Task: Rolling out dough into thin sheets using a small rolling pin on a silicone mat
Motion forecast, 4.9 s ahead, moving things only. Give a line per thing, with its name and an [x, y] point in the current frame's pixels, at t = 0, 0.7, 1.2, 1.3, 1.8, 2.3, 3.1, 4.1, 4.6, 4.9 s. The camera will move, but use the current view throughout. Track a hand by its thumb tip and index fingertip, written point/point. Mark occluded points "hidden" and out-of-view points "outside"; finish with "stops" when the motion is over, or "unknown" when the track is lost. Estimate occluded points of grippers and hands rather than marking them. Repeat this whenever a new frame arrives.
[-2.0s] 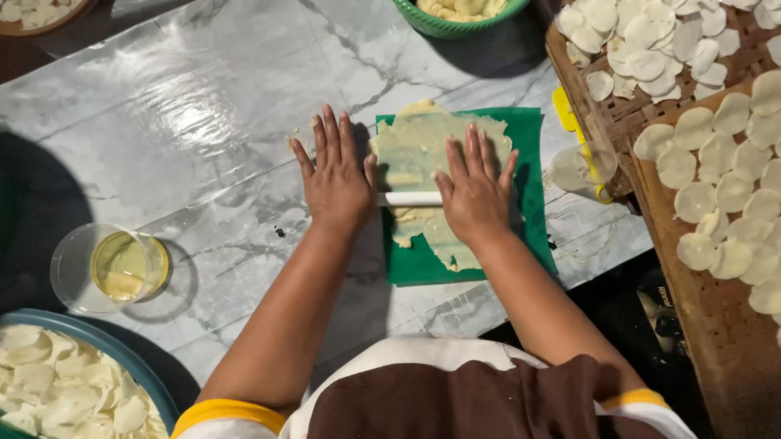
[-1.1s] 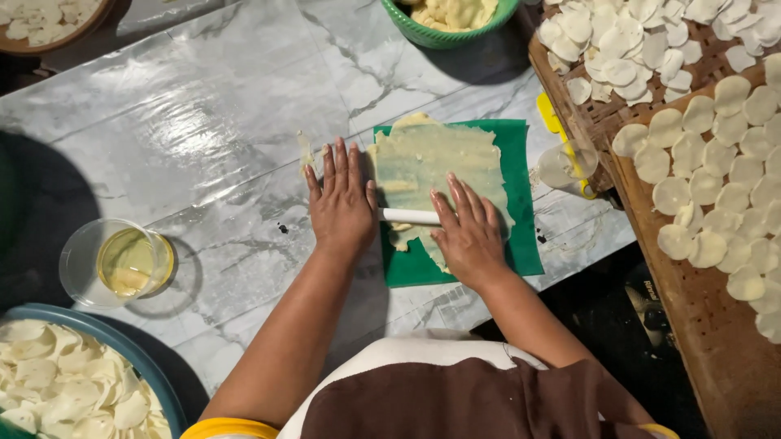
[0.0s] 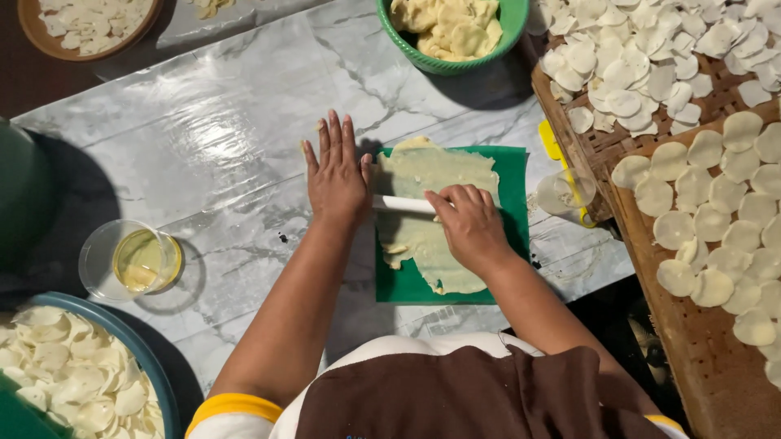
white rolling pin: [406, 205] [402, 225] [404, 197] [405, 188] [400, 172] [386, 148] [398, 203] [402, 233] [397, 254] [397, 248]
left hand: [369, 157]/[346, 119] [363, 214]/[347, 178] [366, 174]/[345, 143] [366, 152]/[345, 121] [359, 146]/[341, 113] [334, 80]/[311, 53] [363, 177]/[352, 149] [366, 204]/[351, 169] [362, 222]/[352, 185] [360, 215]/[345, 177]
right hand: [442, 217]/[427, 198] [420, 247]/[431, 204] [394, 215]/[409, 172] [393, 197]/[410, 152] [394, 181]/[411, 140] [411, 122]/[414, 111] [435, 210]/[423, 196] [435, 247]/[423, 231] [433, 268]/[426, 237] [417, 261]/[433, 221]

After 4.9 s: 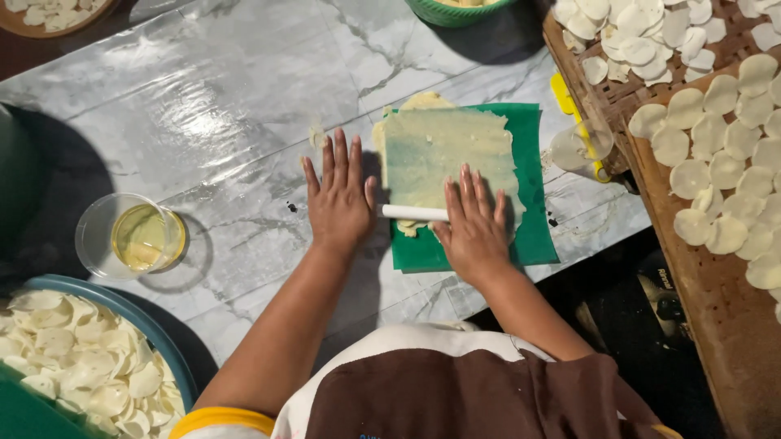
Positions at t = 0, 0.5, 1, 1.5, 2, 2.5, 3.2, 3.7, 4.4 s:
white rolling pin: [412, 212] [409, 207] [403, 202] [419, 216] [456, 140] [457, 120] [400, 98] [389, 97] [391, 97]
green plastic bowl of dough: [460, 6] [460, 6] [460, 6] [460, 6] [460, 6] [460, 6] [460, 6] outside outside
left hand: [372, 179]/[354, 139] [371, 172]/[351, 134] [369, 160]/[344, 122] [367, 220]/[381, 201] [436, 138]/[413, 103] [441, 114]/[426, 82] [344, 124]/[347, 109] stops
right hand: [434, 224]/[448, 181] [426, 207]/[442, 163] [413, 185]/[431, 145] [472, 231]/[451, 208] [477, 134]/[498, 93] [482, 79]/[487, 51] outside outside outside

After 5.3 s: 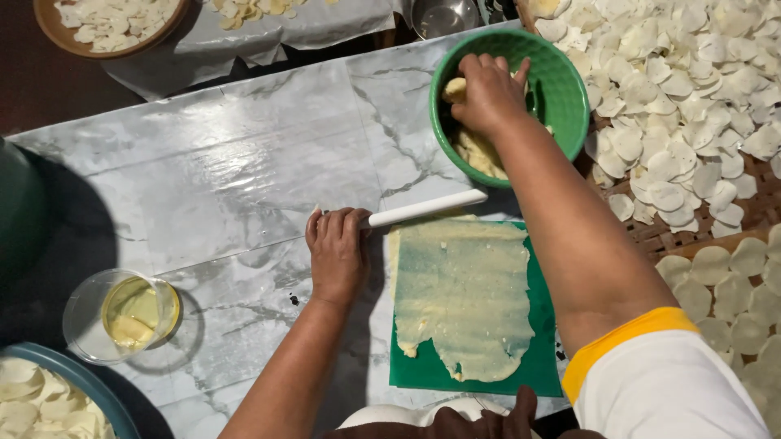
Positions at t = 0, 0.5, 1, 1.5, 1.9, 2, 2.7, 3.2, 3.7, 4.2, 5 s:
white rolling pin: [415, 211] [413, 210] [419, 208] [417, 205] [414, 234] [397, 248] [385, 306] [382, 306] [383, 317] [427, 313] [457, 261]
green silicone mat: [476, 306] [476, 306] [476, 306] [476, 306] [476, 306] [476, 306] [476, 306] [454, 296] [446, 290] [429, 312] [413, 292]
thin dough sheet: [463, 295] [463, 295] [463, 295] [463, 295] [463, 295] [463, 295] [463, 295] [445, 286] [432, 279] [406, 300] [397, 289]
small lump of dough: [459, 89] [560, 32] [528, 271] [455, 247] stops
small clear plastic cup: [601, 284] [601, 284] [601, 284] [592, 268] [572, 196] [567, 192] stops
left hand: [362, 231]/[365, 216] [366, 227]/[366, 214] [370, 227]/[371, 212] [370, 226]/[370, 210] [366, 263]/[364, 249] [358, 286]/[353, 274] [343, 353]/[341, 340] [335, 357]/[337, 338] [348, 370]/[345, 358] [358, 355]/[356, 340] [425, 248]/[400, 216]
right hand: [452, 111]/[461, 74] outside [517, 271]/[528, 251] [576, 287]/[582, 283] [577, 236]/[583, 209] [593, 261]/[600, 246] [523, 333]/[543, 302] [532, 300]/[520, 286] [532, 236]/[526, 220] [506, 247]/[501, 235] [499, 243]/[507, 256]

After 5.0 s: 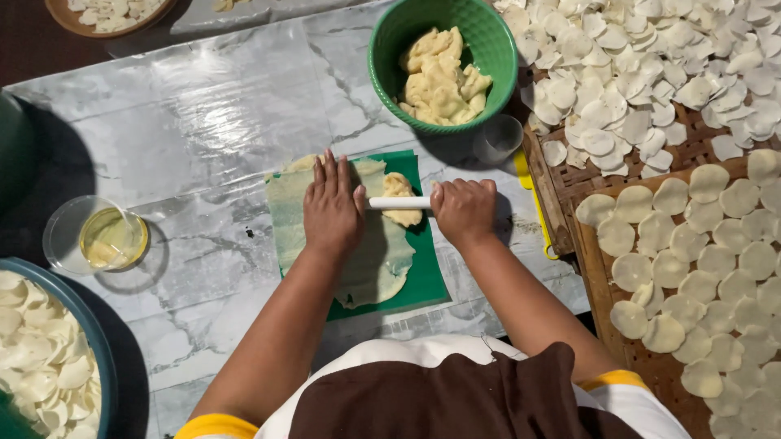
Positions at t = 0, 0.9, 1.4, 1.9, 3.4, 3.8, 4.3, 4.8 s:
white rolling pin: [397, 202] [404, 209] [398, 208] [409, 222] [407, 235] [405, 234] [402, 252] [405, 251]
left hand: [364, 189]/[344, 160] [369, 182]/[349, 147] [366, 184]/[348, 147] [372, 193]/[351, 155] [369, 211]/[345, 174] [368, 215]/[348, 178] [365, 227]/[342, 190] [367, 231]/[348, 193]
right hand: [434, 186]/[445, 200] [439, 193]/[448, 206] [426, 194]/[447, 168] [436, 208]/[454, 218] [433, 234]/[448, 196] [428, 226]/[447, 192] [430, 233]/[445, 239] [443, 246]/[451, 244]

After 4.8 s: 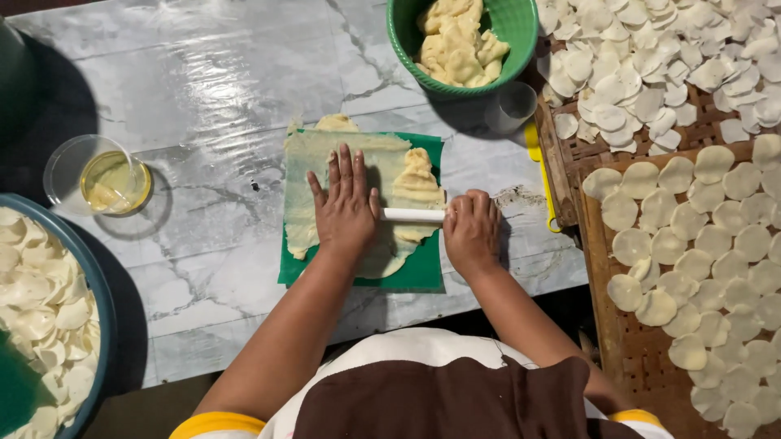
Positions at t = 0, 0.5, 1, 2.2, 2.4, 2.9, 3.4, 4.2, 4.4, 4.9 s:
white rolling pin: [411, 215] [411, 232] [412, 227] [411, 242] [411, 238] [400, 242] [411, 226] [410, 206] [412, 195] [414, 190]
left hand: [375, 192]/[357, 152] [378, 210]/[362, 169] [385, 195]/[364, 156] [377, 222]/[365, 183] [375, 211]/[365, 170] [373, 213]/[359, 172] [379, 195]/[372, 156] [377, 190]/[365, 149] [379, 173]/[366, 138] [378, 170]/[368, 132]
right hand: [449, 211]/[457, 210] [440, 228]/[458, 196] [434, 220]/[457, 229] [433, 252]/[443, 227] [444, 253]/[446, 232] [427, 236]/[448, 208] [431, 233]/[450, 202] [435, 224]/[443, 196] [430, 204]/[451, 171] [433, 219]/[447, 181]

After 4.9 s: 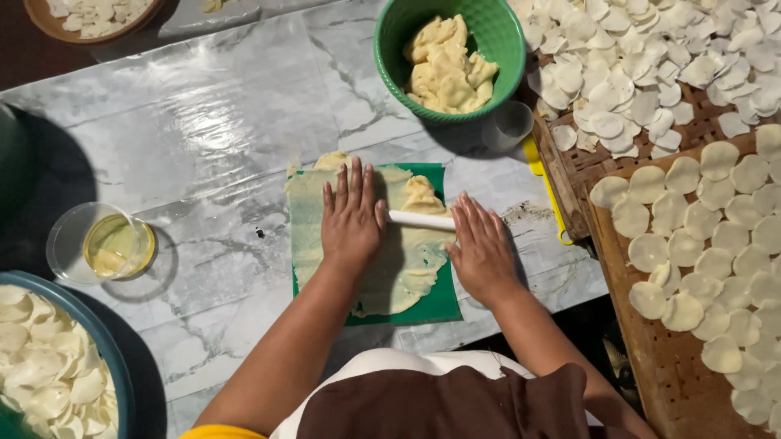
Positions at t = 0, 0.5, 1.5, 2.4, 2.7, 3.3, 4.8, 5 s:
white rolling pin: [421, 219] [424, 229] [415, 232] [406, 212] [419, 214] [402, 197] [412, 185] [415, 187]
green plastic bowl of dough: [449, 54] [449, 54] [449, 54] [447, 43] [446, 23] stops
left hand: [383, 204]/[369, 167] [386, 216]/[372, 177] [376, 203]/[362, 165] [410, 221]/[396, 176] [380, 214]/[383, 203] [395, 202]/[379, 161] [389, 164]/[384, 120] [389, 168]/[383, 126]
right hand: [444, 247]/[454, 208] [446, 242]/[461, 203] [439, 230]/[464, 195] [459, 110]/[455, 105] [458, 104]/[467, 72] [444, 213]/[459, 172] [455, 199]/[453, 172] [448, 200]/[457, 165]

